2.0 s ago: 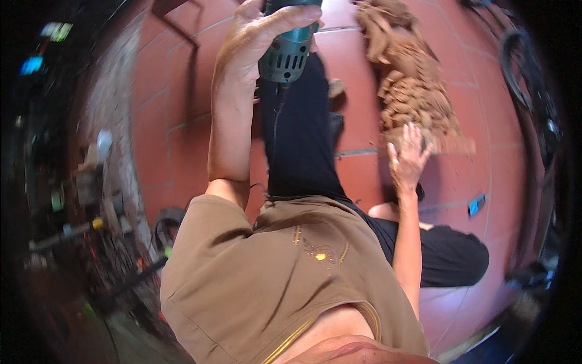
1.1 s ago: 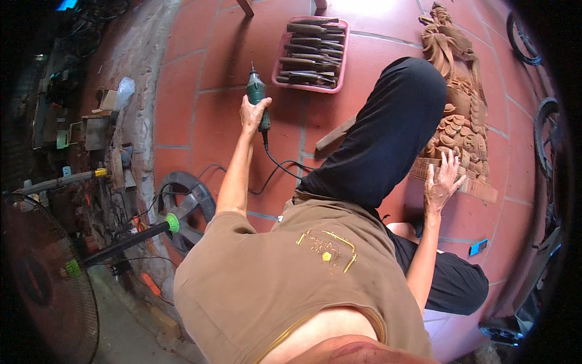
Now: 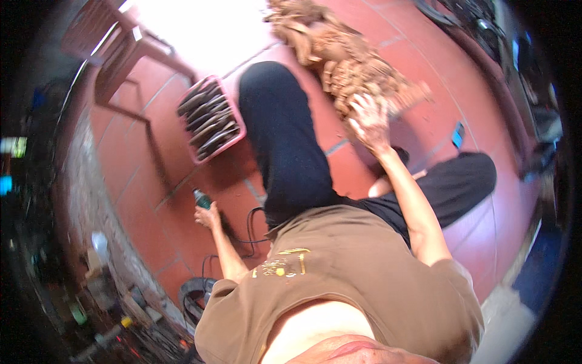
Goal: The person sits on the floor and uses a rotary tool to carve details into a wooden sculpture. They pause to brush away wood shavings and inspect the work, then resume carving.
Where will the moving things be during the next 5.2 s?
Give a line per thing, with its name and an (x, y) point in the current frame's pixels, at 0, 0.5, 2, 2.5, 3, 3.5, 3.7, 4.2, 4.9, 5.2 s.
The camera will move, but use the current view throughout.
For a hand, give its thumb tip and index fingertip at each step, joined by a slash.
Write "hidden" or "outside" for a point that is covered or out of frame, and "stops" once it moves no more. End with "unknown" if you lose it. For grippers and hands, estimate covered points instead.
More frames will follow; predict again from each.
left hand: (214, 203)/(197, 208) (178, 133)/(169, 126) (347, 99)/(335, 97) (348, 98)/(335, 95) stops
right hand: (353, 121)/(354, 103) (352, 125)/(353, 106) (422, 82)/(413, 81) (423, 85)/(414, 86) (422, 78)/(424, 77) (394, 229)/(350, 198) (394, 271)/(362, 248) (381, 254)/(350, 243) (440, 225)/(420, 242) (452, 191)/(430, 223)

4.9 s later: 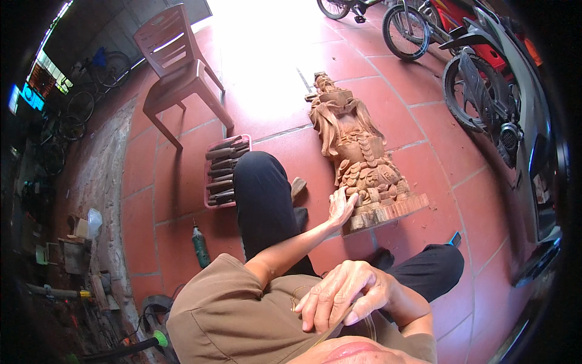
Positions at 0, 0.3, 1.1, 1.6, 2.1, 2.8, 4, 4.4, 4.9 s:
right hand: (348, 322)/(331, 329) (359, 300)/(331, 316) (366, 321)/(387, 329) (359, 320)/(366, 331) (387, 318)/(386, 332) (385, 311)/(368, 333) (428, 319)/(383, 356) (422, 326)/(351, 319) (433, 283)/(342, 341)

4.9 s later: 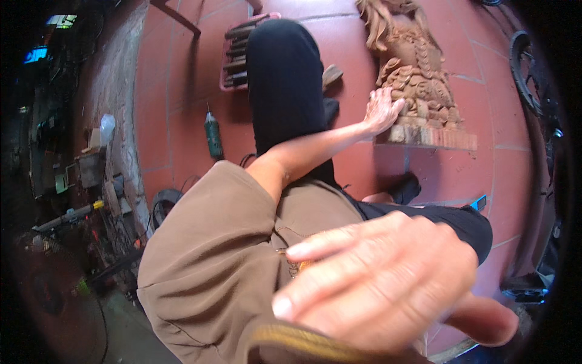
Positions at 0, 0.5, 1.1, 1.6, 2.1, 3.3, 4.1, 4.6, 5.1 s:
left hand: (405, 104)/(392, 90) (400, 104)/(389, 89) (389, 92)/(384, 93) (375, 94)/(378, 106) (373, 92)/(379, 105) (375, 89)/(387, 96) (377, 96)/(386, 99) stops
right hand: (514, 317)/(356, 342) (494, 86)/(489, 73) (465, 115)/(470, 121) (466, 120)/(466, 123) (466, 120)/(468, 121) (469, 129)/(468, 129) stops

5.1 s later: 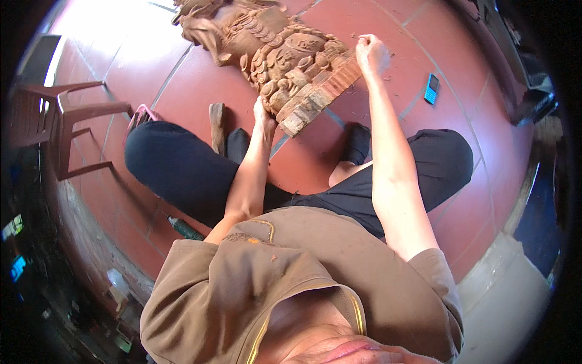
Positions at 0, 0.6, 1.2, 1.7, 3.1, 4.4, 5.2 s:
carved wooden statue: (268, 41) (265, 47) (263, 46) (264, 46) (250, 57) (246, 58) (235, 68)
left hand: (262, 91)/(270, 85) (255, 92)/(267, 86) (258, 91)/(270, 86) (259, 98)/(268, 93) (248, 100)/(256, 99) (252, 103)/(253, 97) (244, 102)/(240, 102)
right hand: (361, 40)/(360, 39) (353, 45)/(351, 43) (357, 44)/(355, 46) (357, 49)/(353, 47) (350, 40)/(350, 37) (347, 52)/(345, 51) (337, 64)/(329, 61)

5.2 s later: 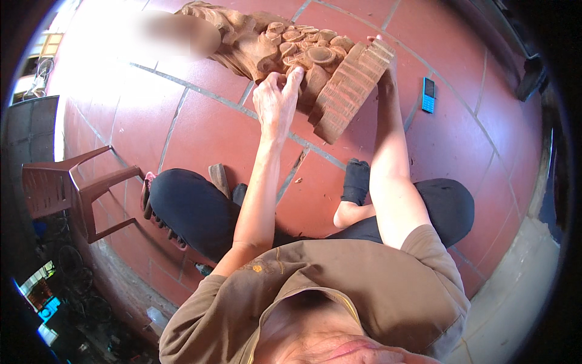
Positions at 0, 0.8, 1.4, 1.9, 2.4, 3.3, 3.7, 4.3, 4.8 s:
carved wooden statue: (268, 50) (259, 59) (257, 61) (259, 60) (242, 79) (238, 91) (235, 92) (214, 83) (220, 76)
left hand: (295, 71)/(285, 85) (278, 124)/(289, 127) (301, 119)/(321, 123) (302, 122)/(318, 123) (271, 141)/(289, 149) (257, 151)/(278, 158) (218, 140)/(230, 140) (136, 57)/(143, 56) (150, 23)/(149, 28)
right hand: (374, 39)/(364, 40) (386, 48)/(372, 42) (376, 51)/(366, 47) (376, 53)/(365, 49) (360, 94)/(341, 89) (349, 109)/(328, 105) (361, 95)/(341, 92) (342, 82)/(325, 85) (352, 90)/(335, 95)

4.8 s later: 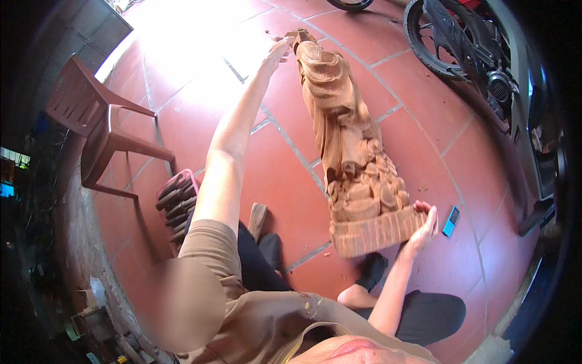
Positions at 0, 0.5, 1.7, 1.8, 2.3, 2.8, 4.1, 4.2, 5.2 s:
carved wooden statue: (347, 141) (344, 129) (334, 168) (337, 168) (324, 156) (330, 157) (347, 161) (350, 156) (353, 150)
left hand: (294, 38)/(286, 40) (308, 25)/(306, 27) (247, 52)/(251, 61) (240, 48)/(246, 57) (238, 61)/(228, 57) (215, 203)/(220, 201) (206, 221)/(206, 212) (193, 228)/(193, 220) (183, 293)/(181, 297)
right hand: (436, 209)/(422, 205) (441, 224)/(428, 224) (444, 200)/(432, 198) (445, 197)/(430, 193) (411, 207)/(402, 199) (416, 202)/(403, 194) (411, 188)/(402, 181) (415, 187)/(407, 181) (424, 208)/(421, 200)

